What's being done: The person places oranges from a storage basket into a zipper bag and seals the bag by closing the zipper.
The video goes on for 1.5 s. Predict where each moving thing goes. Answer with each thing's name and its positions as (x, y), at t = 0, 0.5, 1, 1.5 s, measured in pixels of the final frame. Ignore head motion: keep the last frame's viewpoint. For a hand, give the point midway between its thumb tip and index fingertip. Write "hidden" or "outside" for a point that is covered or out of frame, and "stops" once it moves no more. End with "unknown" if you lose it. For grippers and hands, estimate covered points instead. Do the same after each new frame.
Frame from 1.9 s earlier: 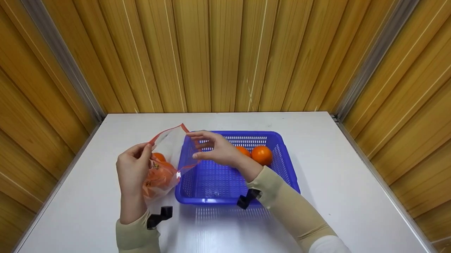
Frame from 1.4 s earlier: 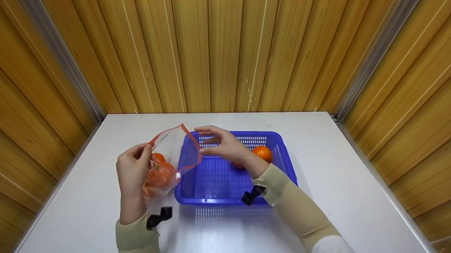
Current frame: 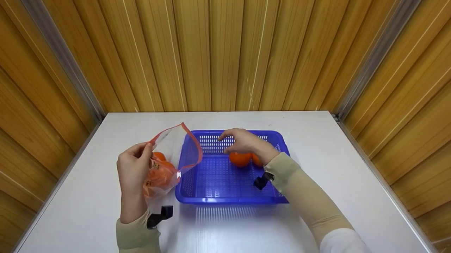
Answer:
right hand: (225, 149) (232, 155) (235, 160) (235, 161)

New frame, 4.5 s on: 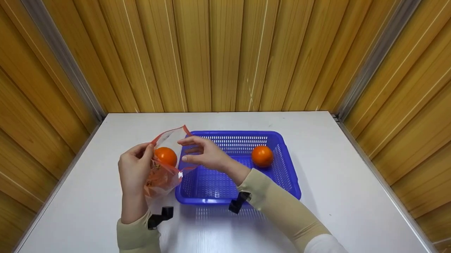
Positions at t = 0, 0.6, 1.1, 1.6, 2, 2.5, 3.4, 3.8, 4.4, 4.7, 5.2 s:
orange: (262, 157) (262, 157) (262, 157) (262, 157) (262, 157) (262, 157) (262, 157) (262, 157) (262, 160) (262, 161) (252, 155)
right hand: (184, 154) (188, 153) (191, 152) (196, 149) (203, 145) (213, 142) (243, 147) (253, 153) (262, 166) (262, 166) (245, 156)

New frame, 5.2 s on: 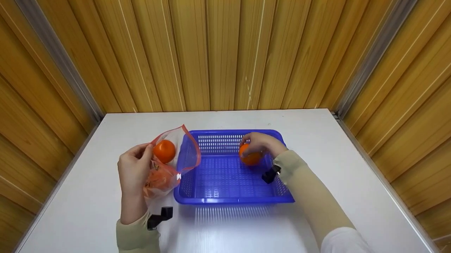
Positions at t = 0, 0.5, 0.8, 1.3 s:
orange: (251, 154) (240, 146) (234, 141) (224, 137)
right hand: (245, 155) (237, 143) (233, 137) (226, 132)

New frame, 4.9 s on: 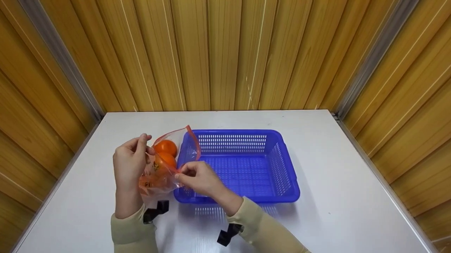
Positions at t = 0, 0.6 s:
left hand: (153, 138) (180, 123)

